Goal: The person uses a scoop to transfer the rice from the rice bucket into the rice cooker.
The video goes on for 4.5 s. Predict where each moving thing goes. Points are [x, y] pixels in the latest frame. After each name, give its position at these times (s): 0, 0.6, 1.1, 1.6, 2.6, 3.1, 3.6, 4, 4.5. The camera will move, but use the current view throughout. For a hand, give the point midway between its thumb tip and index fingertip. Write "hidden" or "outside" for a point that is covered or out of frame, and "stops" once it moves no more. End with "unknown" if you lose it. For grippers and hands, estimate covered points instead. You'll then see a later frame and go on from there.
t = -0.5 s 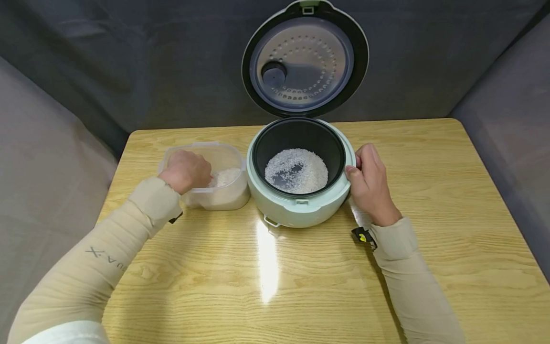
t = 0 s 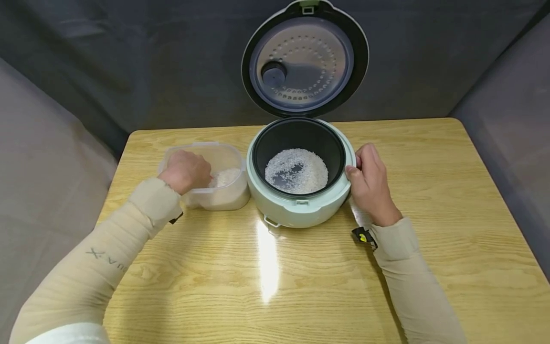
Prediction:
pink plastic scoop: hidden hidden hidden hidden hidden [218, 180] [220, 178] [222, 172] [221, 166]
left hand: [212, 180] [212, 181] [212, 181] [212, 181] [213, 181] [216, 179] [218, 175] [217, 167] [212, 162]

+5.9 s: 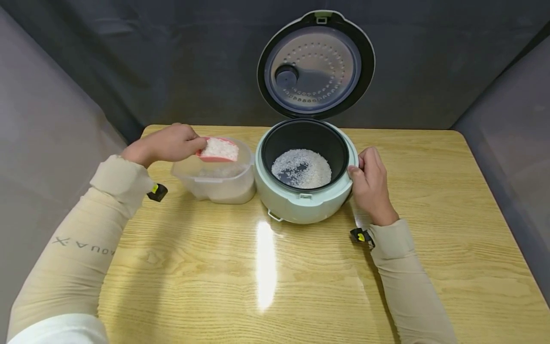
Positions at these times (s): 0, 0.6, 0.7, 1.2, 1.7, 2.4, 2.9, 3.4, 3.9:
pink plastic scoop: [217, 150] [225, 137] [228, 136] [245, 135] [259, 137] [275, 141] [280, 141] [282, 138] [287, 133]
left hand: [211, 152] [217, 140] [219, 139] [232, 136] [245, 138] [259, 139] [264, 139] [266, 135] [272, 132]

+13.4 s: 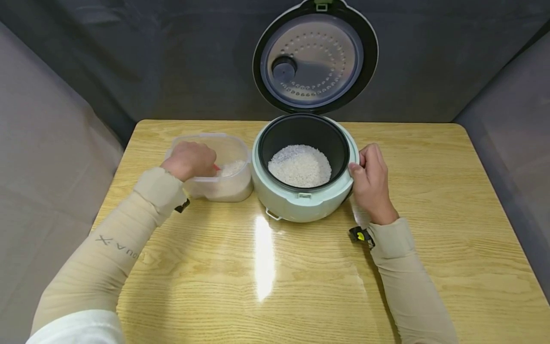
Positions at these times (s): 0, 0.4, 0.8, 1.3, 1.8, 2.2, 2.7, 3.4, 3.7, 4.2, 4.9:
pink plastic scoop: [217, 169] [218, 169] [218, 169] [219, 169] [220, 169] [219, 169] [222, 170] [225, 171] [227, 170] [227, 164] [225, 156]
left hand: [220, 171] [219, 172] [219, 171] [219, 171] [221, 171] [221, 170] [222, 170] [226, 171] [225, 169] [224, 162] [217, 155]

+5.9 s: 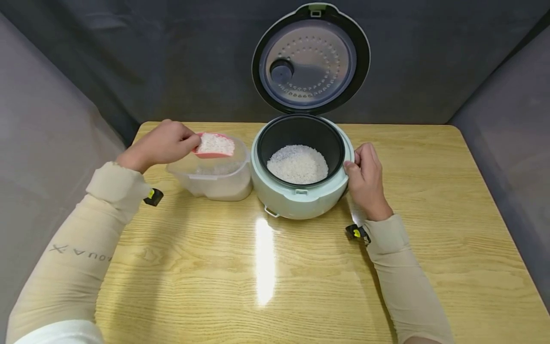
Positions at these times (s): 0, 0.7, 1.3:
pink plastic scoop: [213, 145] [215, 136] [238, 127]
left hand: [205, 148] [203, 139] [221, 129]

